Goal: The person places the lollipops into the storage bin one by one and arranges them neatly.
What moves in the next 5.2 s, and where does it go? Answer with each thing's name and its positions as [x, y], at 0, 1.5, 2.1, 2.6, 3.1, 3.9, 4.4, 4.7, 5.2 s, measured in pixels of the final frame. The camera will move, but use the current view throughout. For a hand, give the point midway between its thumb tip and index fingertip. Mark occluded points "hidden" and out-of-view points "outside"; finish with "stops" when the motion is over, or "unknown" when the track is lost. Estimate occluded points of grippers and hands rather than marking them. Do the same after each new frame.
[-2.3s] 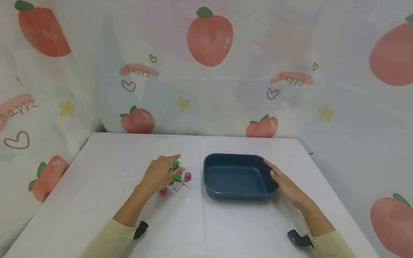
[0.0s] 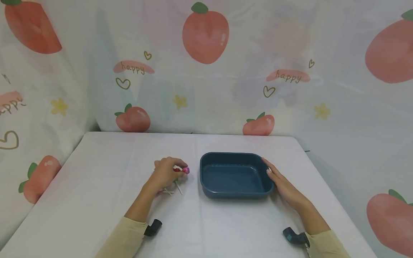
pink lollipop: [185, 171] [216, 158] [231, 162] [240, 162] [248, 163] [247, 170] stops
left hand: [195, 170] [226, 159] [239, 162] [248, 162] [256, 163] [256, 169] stops

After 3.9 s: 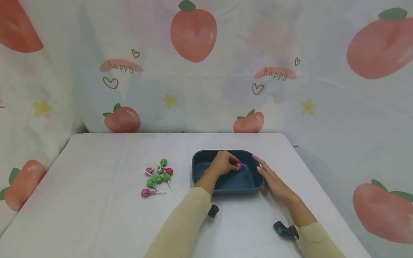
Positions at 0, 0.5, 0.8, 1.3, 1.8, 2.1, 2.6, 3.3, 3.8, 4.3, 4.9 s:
left hand: [247, 165] [244, 164] [244, 164] [244, 164] [245, 163] [243, 161] [234, 163] [217, 155] [191, 154] [179, 154] [172, 158]

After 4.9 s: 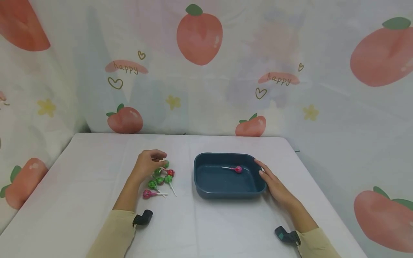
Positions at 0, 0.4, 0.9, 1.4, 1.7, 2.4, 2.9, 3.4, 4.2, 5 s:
green lollipop: [165, 164] [165, 164] [166, 164] [169, 161] [170, 162] [178, 158] [188, 154] [202, 155] [222, 162] [238, 167]
left hand: [174, 159] [173, 163] [175, 164] [178, 162] [180, 162] [188, 158] [199, 154] [212, 155] [232, 162] [247, 167]

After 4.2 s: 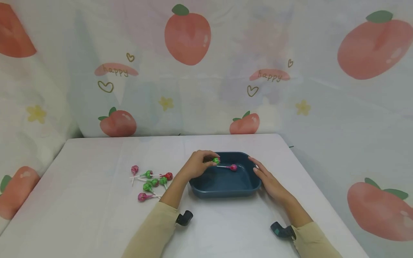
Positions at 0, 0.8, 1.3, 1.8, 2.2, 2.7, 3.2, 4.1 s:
green lollipop: [216, 161] [232, 165] [232, 167] [234, 173] stops
left hand: [226, 160] [241, 165] [242, 167] [244, 171] [244, 174] [242, 172] stops

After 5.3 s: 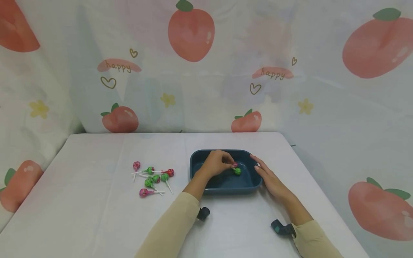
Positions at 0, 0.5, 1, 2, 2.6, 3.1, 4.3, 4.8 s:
left hand: [241, 165] [237, 168] [235, 171] [235, 170] [229, 169] [221, 169] [187, 163] [179, 167]

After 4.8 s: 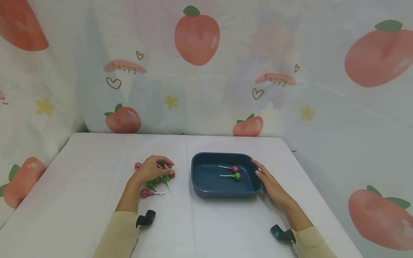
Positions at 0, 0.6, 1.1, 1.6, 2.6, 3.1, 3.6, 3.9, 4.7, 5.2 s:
red lollipop: [172, 174] [172, 173] [173, 174] [174, 169] [184, 160] [199, 159] [211, 162] [217, 165] [231, 171] [237, 175]
left hand: [180, 169] [181, 174] [183, 174] [184, 170] [195, 160] [210, 161] [221, 163] [227, 165] [241, 172] [246, 177]

